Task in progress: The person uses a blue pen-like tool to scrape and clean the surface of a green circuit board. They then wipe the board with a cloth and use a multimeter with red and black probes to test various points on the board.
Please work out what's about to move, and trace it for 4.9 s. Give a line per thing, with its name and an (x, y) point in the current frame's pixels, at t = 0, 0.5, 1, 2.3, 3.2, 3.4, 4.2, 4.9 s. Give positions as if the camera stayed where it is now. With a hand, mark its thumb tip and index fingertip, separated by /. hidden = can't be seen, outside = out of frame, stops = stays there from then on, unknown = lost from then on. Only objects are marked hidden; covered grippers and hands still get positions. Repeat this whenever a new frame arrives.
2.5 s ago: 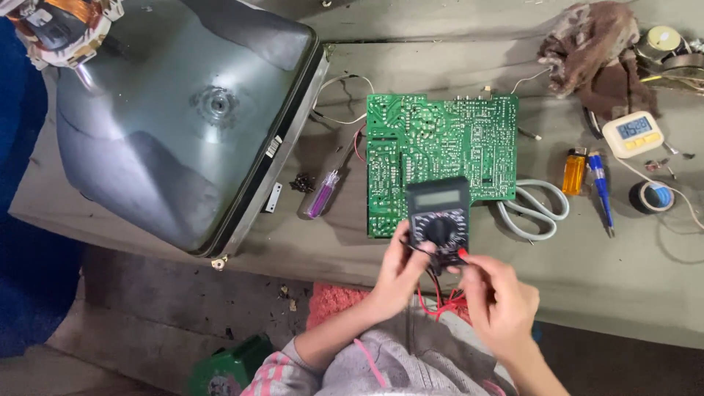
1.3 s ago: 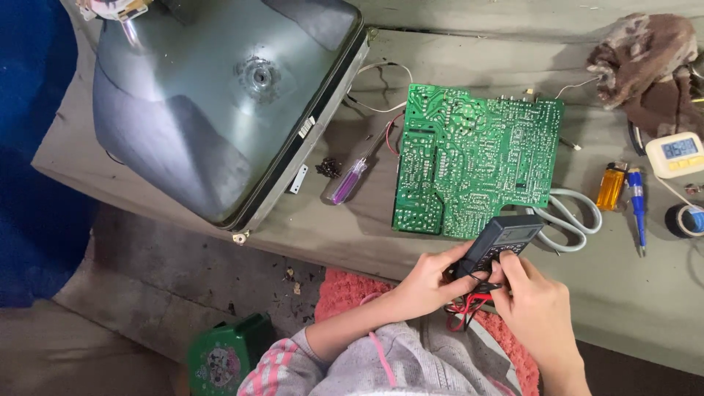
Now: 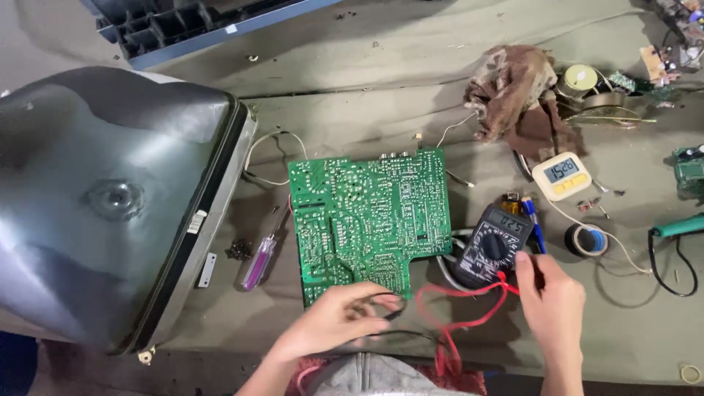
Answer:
red test probe: (512, 289) (622, 344) (664, 306) (648, 347) (352, 285) (352, 294) (357, 303) (349, 309)
black test probe: (376, 309) (304, 297) (246, 307) (258, 294) (256, 302) (257, 296) (277, 302) (287, 303)
left hand: (388, 328)/(398, 299) (307, 317)/(324, 277) (228, 296)/(256, 300) (248, 283)/(259, 285) (230, 314)/(292, 288) (233, 313)/(282, 291) (293, 294)/(290, 293) (303, 294)/(299, 291)
right hand: (523, 259)/(526, 275) (630, 356)/(595, 340) outside (681, 320)/(674, 307) (331, 276)/(341, 278) (332, 286)/(340, 281) (339, 291)/(346, 289) (332, 294)/(337, 298)

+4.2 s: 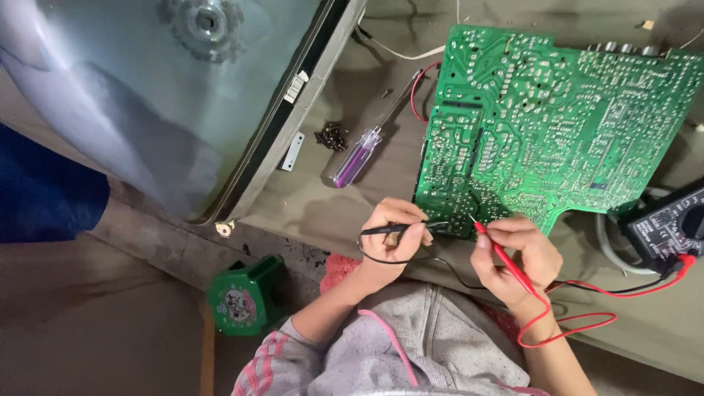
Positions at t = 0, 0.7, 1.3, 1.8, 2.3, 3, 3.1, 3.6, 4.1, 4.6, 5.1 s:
red test probe: (504, 257) (492, 261) (491, 265) (485, 271) (478, 276) (495, 274) (493, 273) (489, 271) (493, 271) (478, 281) (485, 277)
black test probe: (398, 228) (410, 231) (415, 233) (412, 239) (410, 245) (404, 242) (404, 242) (407, 242) (411, 243) (417, 247) (419, 249)
left hand: (422, 224)/(418, 221) (434, 227)/(429, 221) (435, 228)/(429, 222) (432, 232)/(429, 227) (431, 236)/(430, 233) (428, 235)/(423, 235) (431, 235)/(426, 234) (433, 235)/(429, 233) (437, 234)/(433, 231) (441, 236)/(440, 229) (441, 240)/(442, 232)
right hand: (479, 234)/(490, 235) (471, 236)/(474, 242) (473, 240)/(476, 246) (467, 242)/(472, 253) (464, 248)/(468, 256) (471, 249)/(480, 261) (470, 249)/(479, 259) (468, 244)/(473, 255) (471, 243)/(477, 255) (466, 252)/(472, 261) (470, 247)/(474, 260)

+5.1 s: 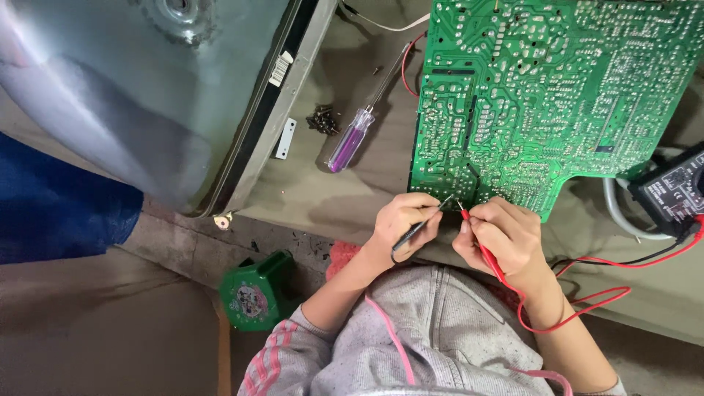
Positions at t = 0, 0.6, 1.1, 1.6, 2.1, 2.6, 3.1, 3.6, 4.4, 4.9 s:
red test probe: (484, 249) (501, 238) (486, 235) (489, 231) (479, 235) (482, 234) (497, 233) stops
black test probe: (417, 227) (413, 220) (413, 215) (419, 217) (435, 211) (438, 205) (427, 204) (435, 207) stops
left hand: (439, 216)/(439, 207) (441, 209)/(437, 200) (441, 202)/(436, 196) (445, 202)/(442, 198) (464, 201)/(458, 196) (463, 191)/(458, 189) (451, 190)/(447, 189) (460, 192)/(454, 193) stops
right hand: (467, 218)/(472, 232) (477, 217)/(482, 220) (471, 208)/(475, 214) (471, 206)/(474, 205) (471, 204)/(471, 209) (474, 211)/(474, 213) (479, 204)/(482, 208) (479, 207)/(481, 213) stops

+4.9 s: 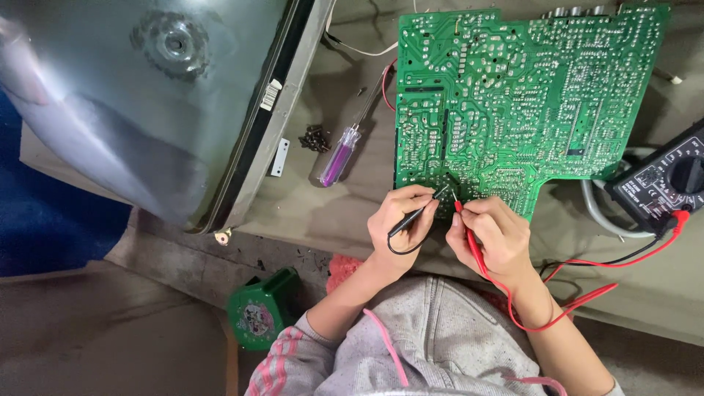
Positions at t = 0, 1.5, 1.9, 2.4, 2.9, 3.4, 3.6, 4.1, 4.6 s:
red test probe: (472, 239) (474, 223) (475, 223) (473, 224) (488, 218) (475, 215) (476, 215) (496, 185) (477, 196)
black test probe: (412, 215) (409, 212) (409, 212) (410, 213) (402, 209) (389, 196) (394, 185) (414, 184) (412, 182)
left hand: (434, 200)/(430, 199) (428, 197)/(423, 196) (429, 196)/(424, 197) (429, 197)/(425, 196) (422, 195)/(418, 194) (414, 181)/(407, 179) (420, 165)/(415, 163) (436, 168)/(431, 166) (437, 167)/(429, 164)
right hand: (458, 214)/(462, 218) (455, 203)/(458, 202) (454, 203)/(459, 200) (453, 203)/(457, 200) (463, 197)/(471, 193) (457, 191)/(461, 192) (456, 191)/(460, 194) (472, 159)/(481, 165) (462, 169)/(465, 175)

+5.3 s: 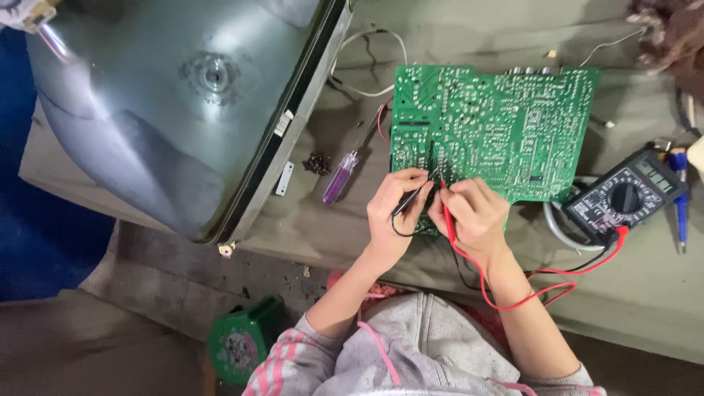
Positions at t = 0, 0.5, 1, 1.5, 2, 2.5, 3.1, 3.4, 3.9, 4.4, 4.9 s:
red test probe: (448, 215) (452, 218) (455, 218) (464, 199) (461, 198) (463, 198) (464, 205) (468, 213) (482, 222) (498, 215) (483, 205)
black test probe: (410, 196) (413, 200) (409, 206) (403, 193) (410, 185) (415, 189) (409, 194) (417, 208) (431, 213) (409, 207) (424, 192)
left hand: (431, 183)/(426, 183) (432, 187)/(427, 188) (428, 194)/(424, 192) (420, 183)/(414, 179) (427, 175)/(422, 168) (433, 176)/(430, 171) (425, 187)/(423, 178) (442, 198)/(445, 191) (444, 205)/(455, 187) (425, 197)/(430, 191) (437, 186)/(440, 178)
right hand: (442, 193)/(444, 198) (443, 194)/(446, 199) (444, 194)/(447, 199) (451, 183)/(454, 178) (453, 182)/(450, 179) (452, 181)/(453, 178) (455, 189)/(455, 182) (453, 195)/(451, 187) (468, 213)/(470, 196) (481, 195)/(489, 198) (468, 189)/(475, 192)

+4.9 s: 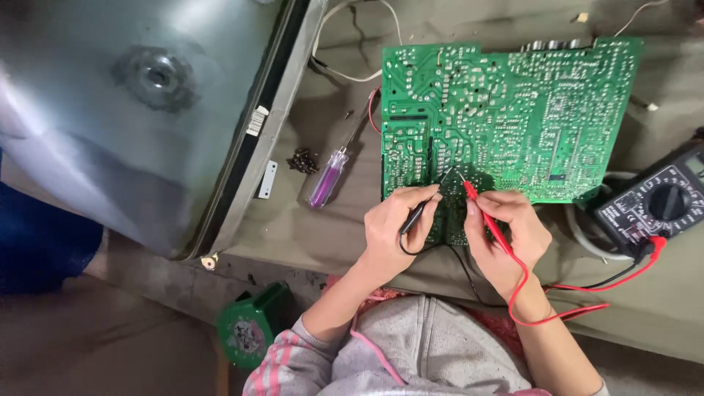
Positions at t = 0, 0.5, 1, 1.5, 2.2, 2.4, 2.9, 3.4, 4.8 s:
red test probe: (489, 221) (488, 219) (488, 215) (492, 221) (486, 218) (484, 217) (483, 217) (492, 220) (532, 232)
black test probe: (418, 209) (419, 206) (425, 208) (425, 212) (420, 207) (423, 202) (425, 204) (432, 204) (433, 222)
left hand: (433, 201)/(437, 192) (433, 195)/(438, 189) (438, 199)/(444, 190) (438, 202)/(443, 195) (436, 198)/(439, 189) (436, 194)/(439, 185) (438, 195)/(445, 184) (445, 197)/(450, 188) (453, 215)/(453, 207)
right hand: (472, 201)/(480, 206) (470, 200)/(478, 202) (473, 199)/(479, 201) (473, 200)/(482, 203) (469, 200)/(476, 200) (468, 199)/(474, 198) (468, 196)/(475, 195) (472, 196)/(476, 195) (525, 214)/(530, 223)

